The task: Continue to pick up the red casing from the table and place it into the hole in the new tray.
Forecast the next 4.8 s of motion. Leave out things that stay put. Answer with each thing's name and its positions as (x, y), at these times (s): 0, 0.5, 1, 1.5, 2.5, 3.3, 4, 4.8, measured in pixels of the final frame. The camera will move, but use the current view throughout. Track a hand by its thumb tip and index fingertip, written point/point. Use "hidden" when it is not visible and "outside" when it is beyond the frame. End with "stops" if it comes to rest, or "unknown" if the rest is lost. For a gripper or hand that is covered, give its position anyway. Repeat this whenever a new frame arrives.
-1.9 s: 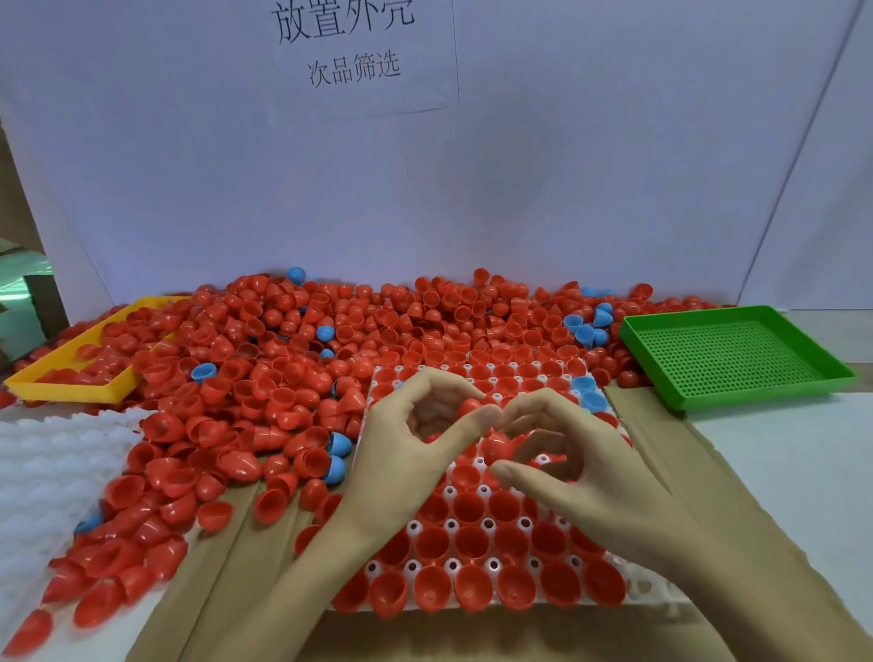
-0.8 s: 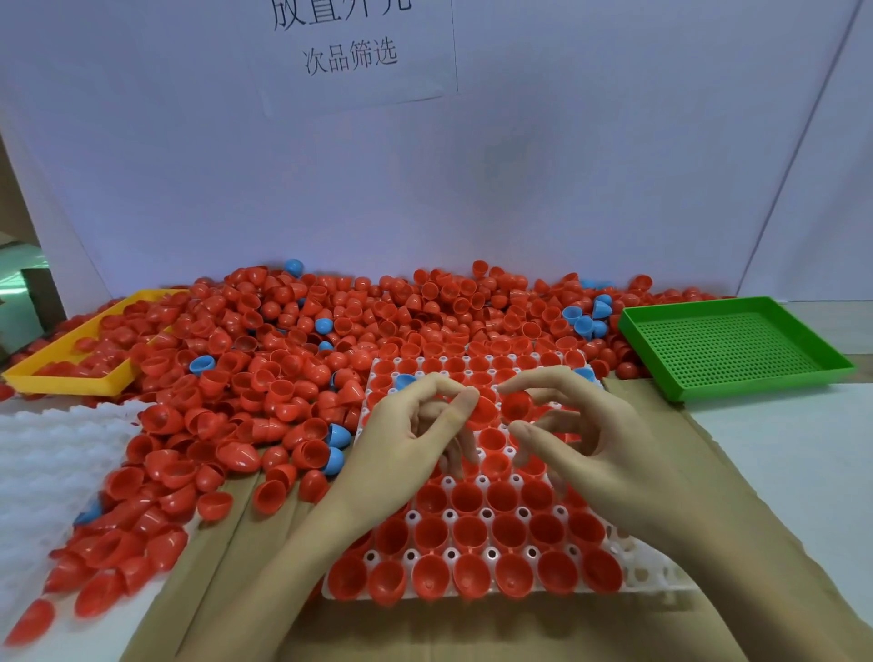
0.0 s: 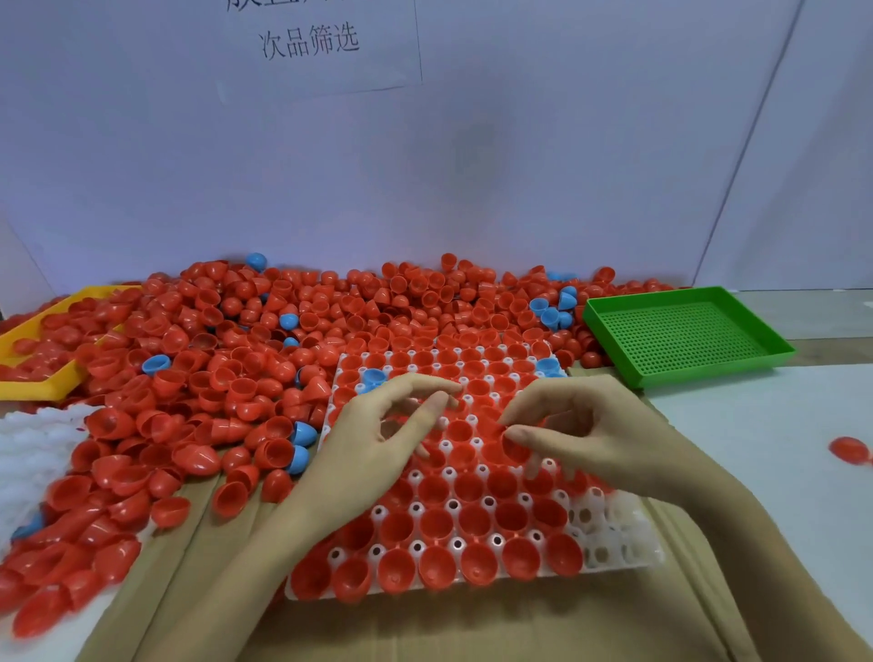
red plastic casing: (516, 444) (594, 503) (600, 534) stops
red plastic casing: hidden hidden hidden hidden (439, 361) (470, 416) (462, 408) (581, 444)
left hand: (439, 397)/(459, 385) (410, 376)/(438, 403) (385, 364)/(405, 380) (302, 308)/(299, 296) (453, 382)/(448, 302) (464, 436)/(453, 382) (453, 397)/(488, 390) (326, 356)/(354, 357)
right hand: (513, 433)/(507, 429) (584, 496)/(593, 490) (561, 477)/(581, 480) (547, 399)/(556, 433) (533, 398)/(523, 360) (490, 446)/(497, 406) (480, 425)/(487, 364) (580, 442)/(569, 435)

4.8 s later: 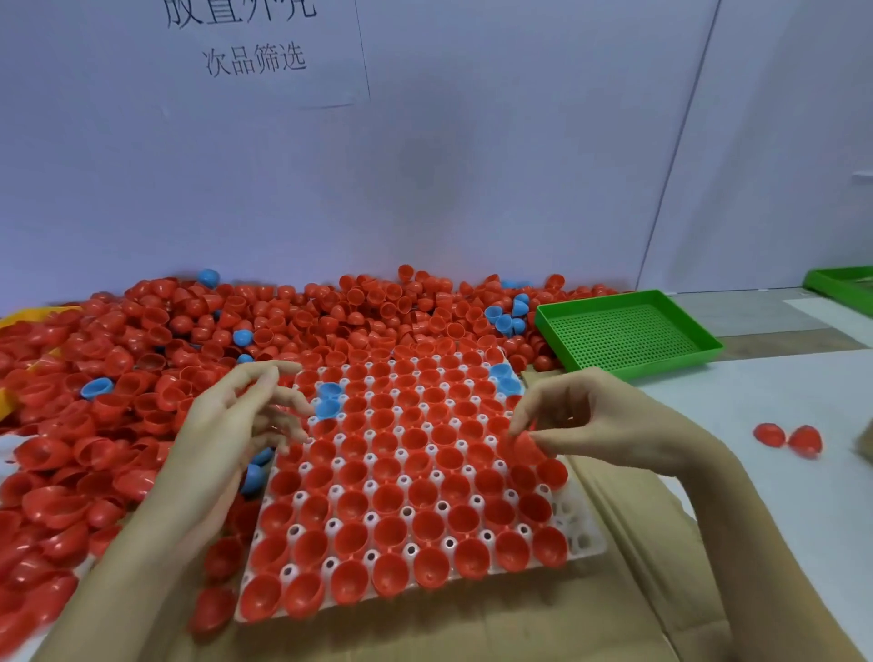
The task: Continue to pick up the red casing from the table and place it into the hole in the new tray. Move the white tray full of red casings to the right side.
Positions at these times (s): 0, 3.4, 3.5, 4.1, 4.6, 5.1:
white tray filled with red casings: (413, 464) (783, 295) (796, 300) (804, 331) (825, 331) (726, 290)
left hand: (275, 371)/(305, 371) (710, 289)/(680, 281) (726, 295)/(699, 286) (750, 326)/(733, 333) (734, 347)/(726, 343) (443, 321)/(457, 315)

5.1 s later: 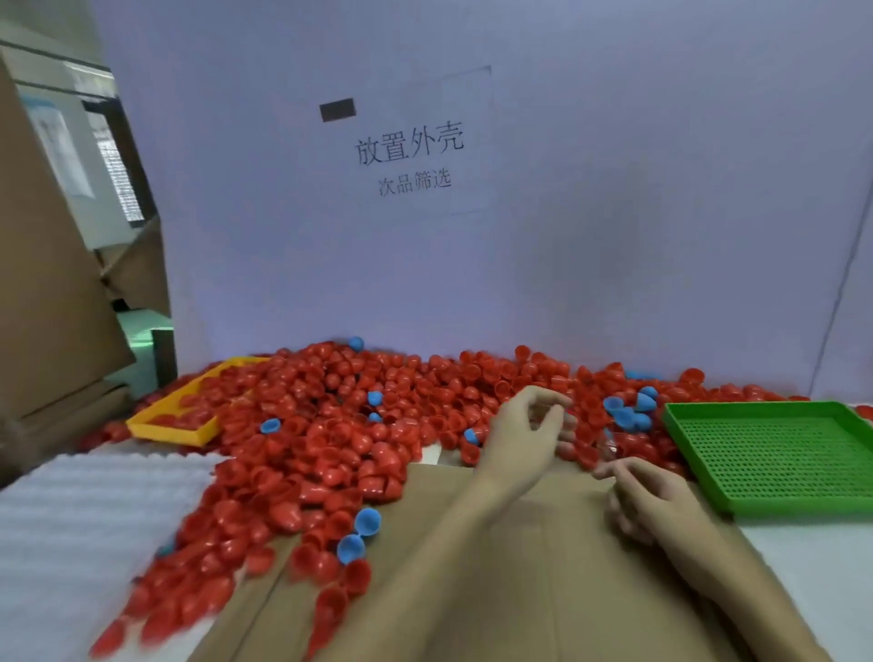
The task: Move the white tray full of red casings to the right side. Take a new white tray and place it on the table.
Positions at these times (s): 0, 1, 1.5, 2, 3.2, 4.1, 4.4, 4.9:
empty white perforated tray: (89, 539) outside (339, 447) (534, 548) (544, 523) (569, 593) (546, 585) (542, 588)
left hand: (551, 413)/(566, 408) (216, 476)/(190, 448) (501, 480)/(503, 391) (665, 642)/(674, 548) (475, 448)/(468, 425) (491, 515)/(468, 449) (477, 516)/(443, 431) (442, 479)/(447, 459)
right hand: (617, 470)/(603, 489) (608, 474)/(592, 490) (614, 469)/(595, 488) (621, 466)/(606, 456) (648, 415)/(630, 391) (581, 442)/(565, 433) (578, 463)/(561, 448) (624, 474)/(598, 456)

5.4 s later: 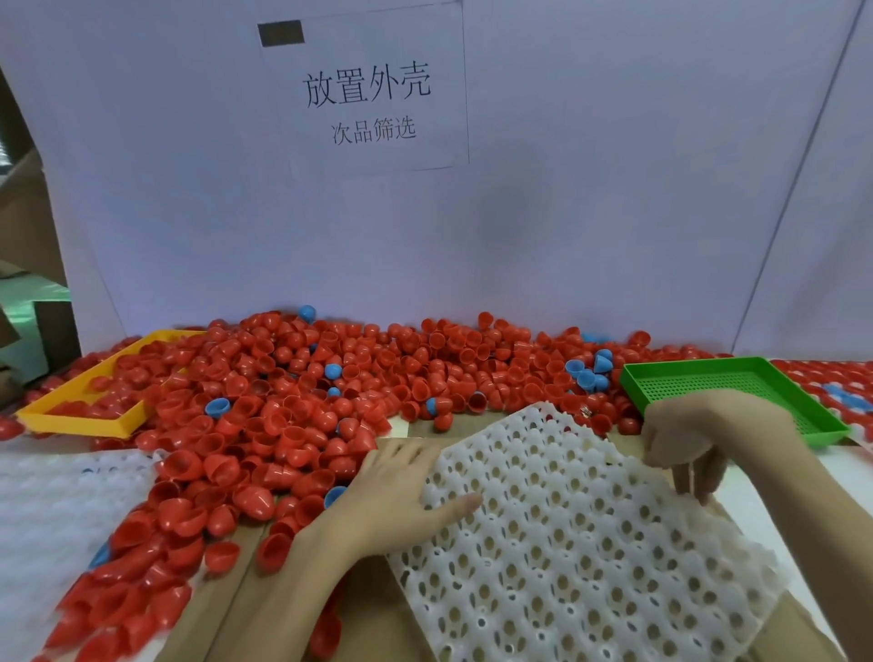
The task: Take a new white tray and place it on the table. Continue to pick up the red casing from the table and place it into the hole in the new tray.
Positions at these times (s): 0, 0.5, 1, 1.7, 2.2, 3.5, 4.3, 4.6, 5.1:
empty white perforated tray: (573, 546) (513, 532) stops
red plastic casing: hidden hidden hidden hidden (359, 379) (476, 473) (457, 427) (390, 425) (390, 428)
left hand: (475, 494)/(453, 439) (363, 409)/(359, 397) (365, 416)/(373, 381) (365, 422)/(366, 408) (358, 377)/(360, 378) (472, 473)/(474, 443) (455, 450)/(453, 447) (399, 430)/(395, 419) (434, 450)/(428, 425)
right hand: (649, 453)/(665, 467) (584, 448)/(597, 416) (591, 446)/(597, 420) (579, 422)/(568, 416) (563, 425)/(556, 428) (572, 450)/(559, 436) (516, 446)/(505, 410) (513, 465)/(497, 435) (519, 465)/(501, 450)

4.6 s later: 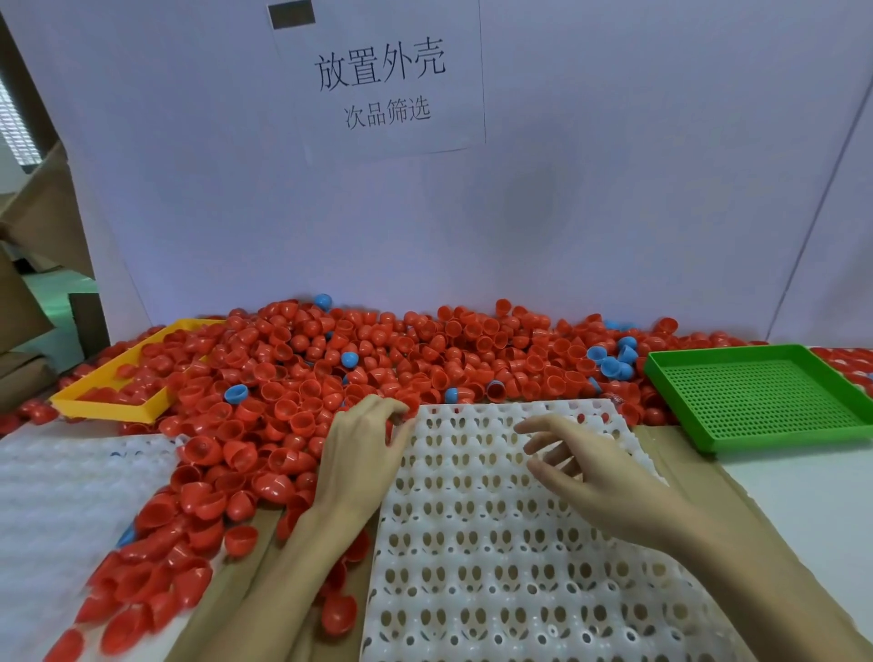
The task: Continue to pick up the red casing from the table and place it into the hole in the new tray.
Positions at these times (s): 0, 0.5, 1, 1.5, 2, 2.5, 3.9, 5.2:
red plastic casing: hidden hidden (571, 376) (557, 363) (482, 441) hidden hidden hidden
red plastic casing: hidden hidden hidden hidden hidden hidden (543, 381) (479, 431)
left hand: (414, 418)/(410, 407) (449, 439)/(443, 413) (474, 467)/(472, 439) (475, 465)/(472, 435) (488, 451)/(484, 424) (380, 382)/(320, 343) (424, 423)/(433, 429) (471, 436)/(467, 399)
right hand: (531, 455)/(514, 424) (537, 455)/(519, 439) (582, 385)/(561, 356) (550, 367)/(549, 350) (490, 431)/(480, 411) (513, 437)/(494, 435) (566, 377)/(542, 370) (480, 453)/(483, 415)

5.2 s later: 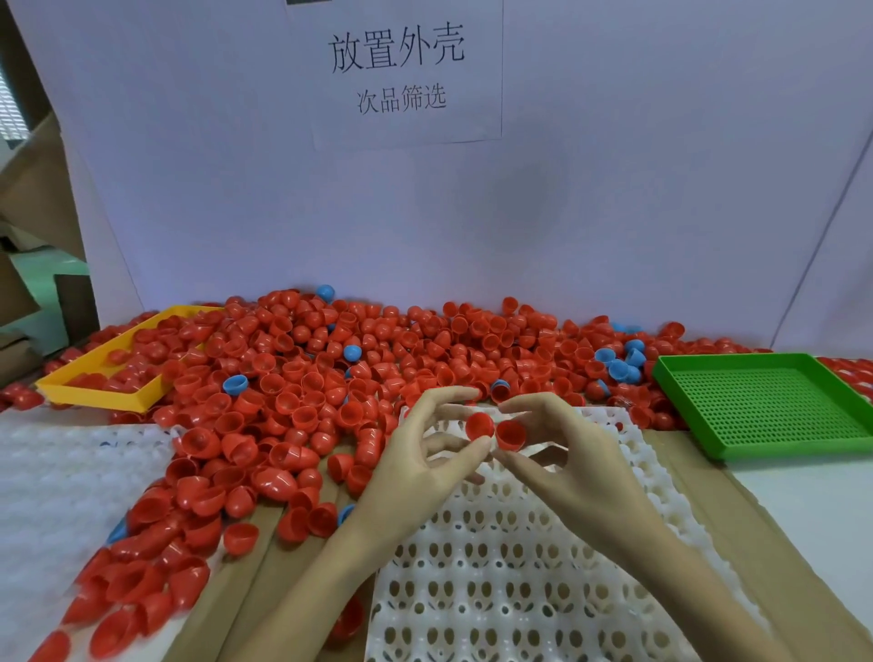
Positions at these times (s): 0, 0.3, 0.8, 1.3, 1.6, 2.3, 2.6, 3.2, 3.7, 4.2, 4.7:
red plastic casing: (495, 431) (496, 432) (478, 432) (504, 444) (497, 451) (479, 424) (461, 406) (439, 419) (440, 424) (438, 421) hidden
red plastic casing: hidden hidden hidden hidden hidden hidden hidden hidden hidden (544, 375) (484, 443)
left hand: (487, 437)/(482, 398) (473, 421)/(493, 416) (463, 415)/(495, 431) (504, 454)/(505, 419) (479, 456)/(493, 447) (475, 427)/(487, 417) (464, 415)/(459, 396) (445, 425)/(440, 413) (450, 430)/(446, 412) (441, 430)/(438, 429) (498, 451)/(489, 415)
right hand: (495, 454)/(499, 415) (500, 450)/(500, 411) (495, 447)/(486, 393) (499, 437)/(506, 423) (500, 442)/(490, 407) (512, 459)/(467, 410) (504, 466)/(470, 394) (520, 438)/(487, 398) (540, 411)/(516, 387) (533, 382)/(537, 367) (488, 448)/(488, 430)

